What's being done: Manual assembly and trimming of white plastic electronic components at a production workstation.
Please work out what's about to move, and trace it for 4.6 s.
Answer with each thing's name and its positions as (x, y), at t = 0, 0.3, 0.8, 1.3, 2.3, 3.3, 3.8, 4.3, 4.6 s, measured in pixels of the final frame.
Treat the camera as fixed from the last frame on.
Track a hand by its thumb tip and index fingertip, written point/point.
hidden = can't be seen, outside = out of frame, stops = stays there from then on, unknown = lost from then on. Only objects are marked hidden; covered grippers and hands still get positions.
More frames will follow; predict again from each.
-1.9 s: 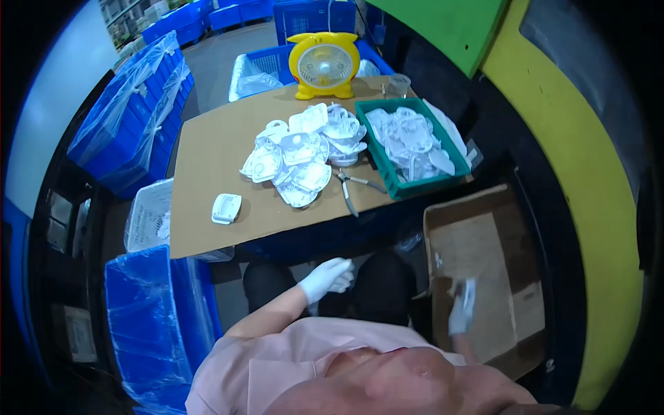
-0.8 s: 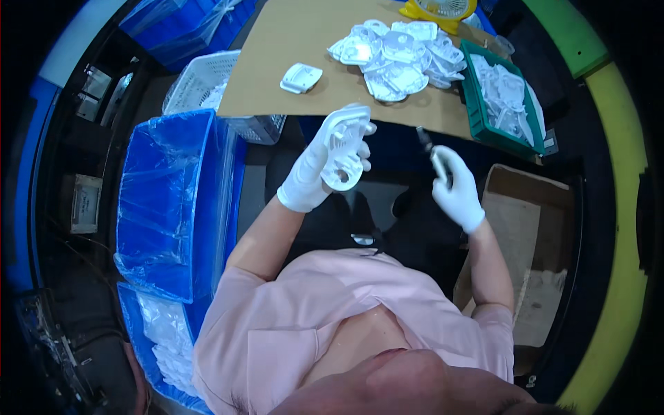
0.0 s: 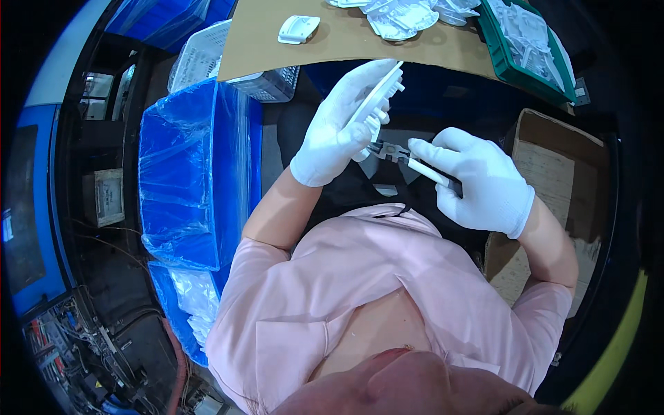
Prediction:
metal cutting pliers: (410, 161) (413, 166) (430, 163) (498, 194) (530, 217) (447, 164) (425, 182) (475, 169) (470, 81)
white molded plastic plate: (376, 102) (385, 107) (420, 116) outside hidden hidden hidden hidden hidden
white molded plastic plate: hidden hidden hidden hidden (514, 193) (425, 119) (418, 147) outside hidden
left hand: (371, 114)/(384, 64) (384, 127)/(395, 76) (429, 122)/(432, 96) outside (458, 158)/(454, 117) (419, 172)/(442, 75) (422, 158)/(427, 121) outside outside
right hand: (454, 182)/(420, 146) (452, 186)/(419, 151) (448, 185)/(433, 157) (485, 218)/(496, 199) (515, 212)/(517, 212) (476, 181)/(474, 162) (445, 197)/(440, 189) (465, 183)/(470, 173) (455, 102)/(460, 99)

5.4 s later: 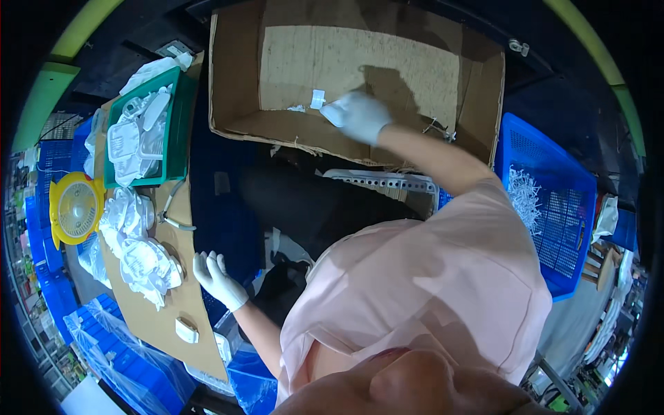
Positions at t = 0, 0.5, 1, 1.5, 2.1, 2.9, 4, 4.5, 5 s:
white molded plastic cover: (333, 114) (333, 114) (333, 114) (333, 114) (333, 114) (354, 99) (362, 99) (366, 101) (351, 74)
thin white plastic sprue: (441, 129) (483, 60) hidden hidden hidden hidden hidden hidden hidden
left hand: (208, 258)/(197, 254) (246, 244)/(242, 239) (272, 259)/(269, 258) (275, 263)/(268, 263) (282, 258)/(278, 258) (280, 271)/(274, 269) (295, 253)/(287, 249) (296, 255)/(289, 251) (203, 307)/(191, 315)
right hand: (344, 123)/(348, 121) (491, 68)/(487, 62) (486, 98)/(483, 91) (449, 128)/(449, 129) (442, 119)/(439, 120) (322, 96)/(327, 88) (341, 102)/(333, 98) (337, 104)/(330, 103) (322, 71)/(320, 73)

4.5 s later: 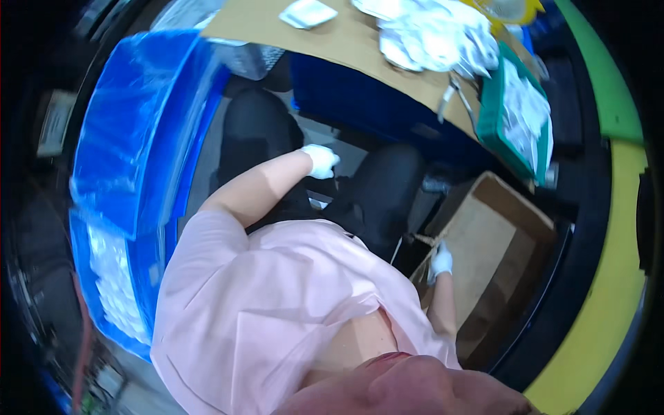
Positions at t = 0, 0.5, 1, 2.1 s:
small white plastic cover: (308, 13) (308, 13) (239, 80) (130, 274)
white molded plastic cover: (432, 272) (460, 273) outside (125, 239)
left hand: (329, 175)/(330, 165) (342, 62)/(337, 37) (249, 86)/(237, 65) (128, 285)/(121, 267)
right hand: (436, 248)/(437, 241) (469, 253)/(467, 249) outside (99, 260)/(102, 258)

